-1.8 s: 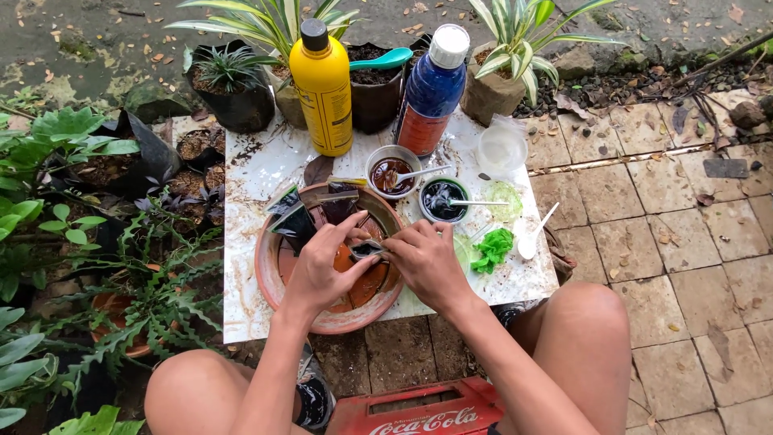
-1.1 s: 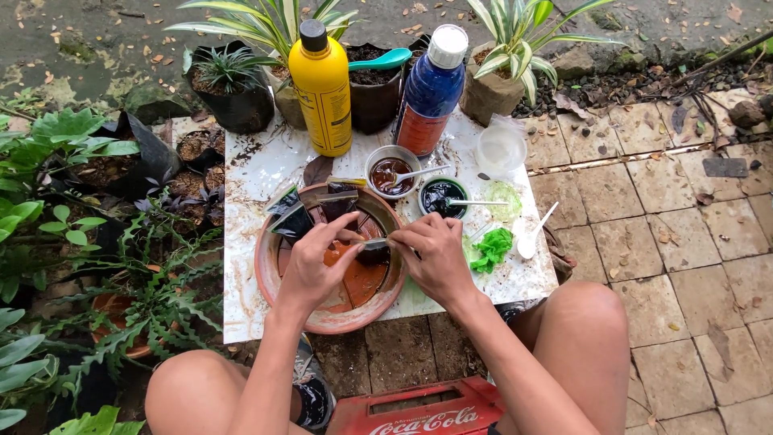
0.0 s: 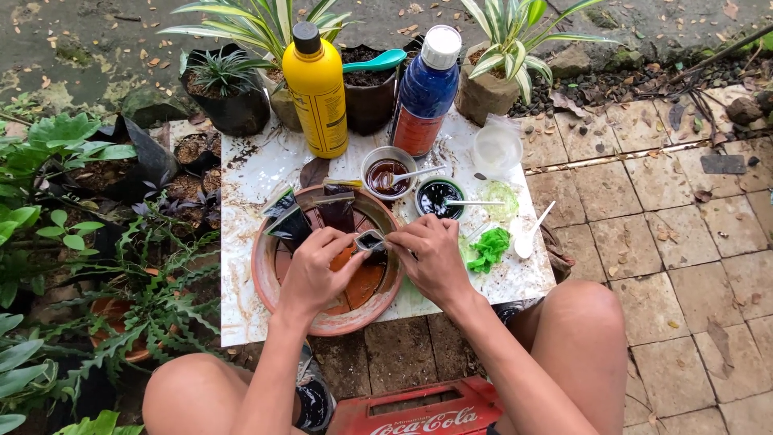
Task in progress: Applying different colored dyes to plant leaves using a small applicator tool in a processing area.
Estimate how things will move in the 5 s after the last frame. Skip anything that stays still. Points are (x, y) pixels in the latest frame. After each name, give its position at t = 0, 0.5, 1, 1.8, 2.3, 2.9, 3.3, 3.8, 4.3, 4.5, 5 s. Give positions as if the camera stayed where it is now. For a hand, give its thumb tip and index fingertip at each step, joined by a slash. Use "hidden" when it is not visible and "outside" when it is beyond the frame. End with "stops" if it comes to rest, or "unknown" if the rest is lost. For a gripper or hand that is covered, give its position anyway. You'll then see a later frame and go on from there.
clear plastic spoon: hidden hidden hidden (448, 250) (448, 246) (460, 237) (425, 224) (399, 235) (448, 249) (441, 253) (450, 248)
right hand: (387, 243)/(389, 244) (385, 244)/(384, 244) (403, 236)/(405, 227) (463, 238)/(471, 237) (459, 233)/(460, 233) (488, 213)/(484, 218) (459, 205)/(454, 209) (424, 227)/(420, 224) (468, 226)/(464, 228) (457, 232)/(456, 235) (468, 226)/(463, 230)

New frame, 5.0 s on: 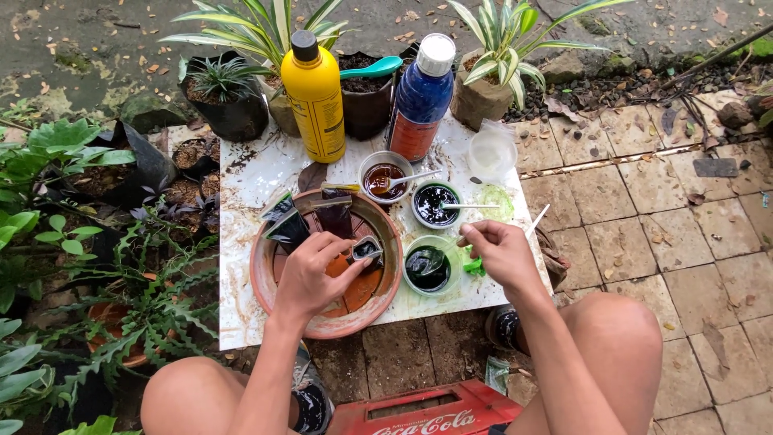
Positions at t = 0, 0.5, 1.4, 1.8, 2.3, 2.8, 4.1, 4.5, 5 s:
clear plastic spoon: (447, 250) (436, 232) (417, 224) (444, 249) (443, 254) (451, 237) (430, 220) (445, 253) (446, 254)
right hand: (464, 229)/(460, 233) (466, 213)/(461, 220) (451, 215)/(443, 214) (465, 226)/(462, 229) (454, 235)/(454, 237) (477, 214)/(473, 221) (465, 205)/(457, 207) (463, 229)/(462, 231) (464, 232)/(481, 235)

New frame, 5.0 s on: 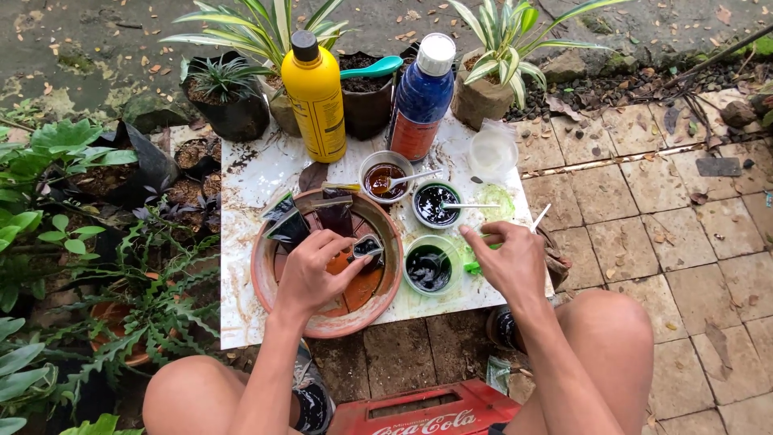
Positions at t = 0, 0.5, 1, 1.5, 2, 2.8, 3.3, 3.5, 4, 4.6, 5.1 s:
left hand: (364, 258)/(356, 246) (365, 259)/(355, 247) (368, 261)/(352, 249) (363, 253)/(359, 219) (362, 253)/(359, 220) (360, 252)/(357, 219) (356, 256)/(345, 227) (359, 259)/(349, 238) (370, 262)/(358, 244) (372, 260)/(363, 245) (370, 263)/(362, 248)
right hand: (465, 232)/(482, 235) (401, 251)/(404, 234) (380, 257)/(383, 248) (384, 250)/(387, 249) (383, 250)/(384, 250) (382, 251)/(384, 248) (385, 250)/(386, 249) (384, 251)/(385, 249) (382, 253)/(384, 251) (404, 237)/(407, 226) (485, 225)/(498, 231)

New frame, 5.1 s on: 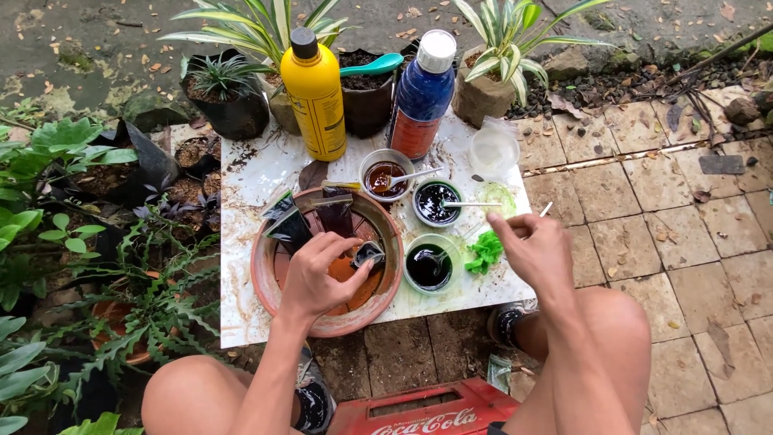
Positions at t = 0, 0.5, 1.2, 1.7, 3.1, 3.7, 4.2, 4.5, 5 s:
clear plastic spoon: (447, 255) (446, 252) (448, 250) (457, 239) (442, 229) (445, 252) (448, 247) (438, 231) (394, 239)
right hand: (485, 223)/(498, 230) (454, 233)/(461, 236) (460, 234)/(462, 236) (484, 214)/(481, 220) (467, 208)/(463, 213) (451, 234)/(453, 237) (462, 222)/(459, 229) (459, 210)/(456, 216) (410, 230)/(410, 227)

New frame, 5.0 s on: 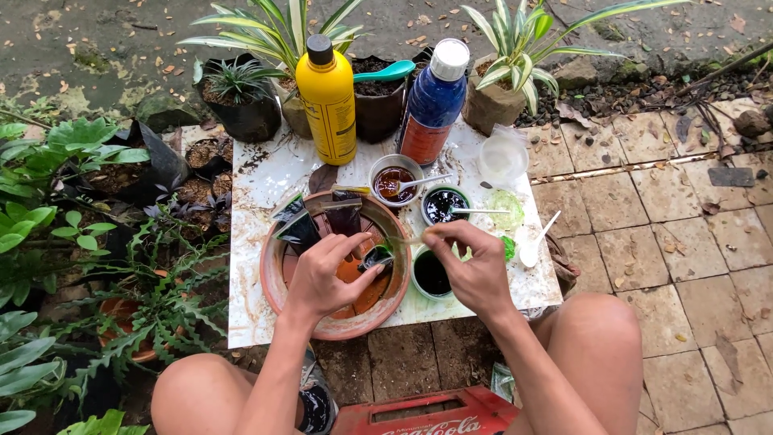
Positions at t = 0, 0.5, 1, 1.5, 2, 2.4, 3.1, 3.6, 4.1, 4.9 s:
clear plastic spoon: (403, 244) (455, 228) (451, 258) (459, 253) (430, 235) (398, 244) (455, 259) (453, 259) hidden hidden
right hand: (421, 235)/(420, 232) (480, 213)/(477, 216) (456, 245)/(460, 246) (475, 230)/(472, 233) (457, 217)/(456, 220) (415, 239)/(413, 234) (463, 241)/(467, 241) (482, 225)/(499, 234) (392, 267)/(394, 249) (389, 256)/(392, 255)

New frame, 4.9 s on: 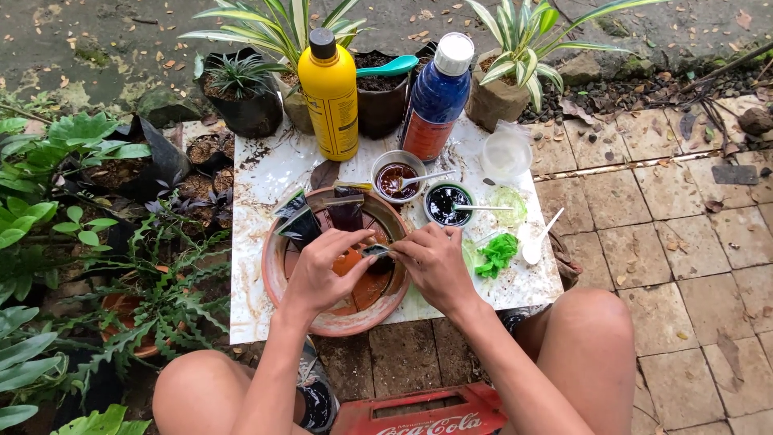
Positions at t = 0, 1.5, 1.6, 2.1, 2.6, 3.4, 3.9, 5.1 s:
left hand: (373, 257)/(375, 235) (365, 250)/(361, 212) (363, 249)/(359, 211) (360, 251)/(354, 211) (368, 255)/(360, 209) (371, 252)/(358, 204) (370, 252)/(357, 204) (374, 254)/(367, 211)

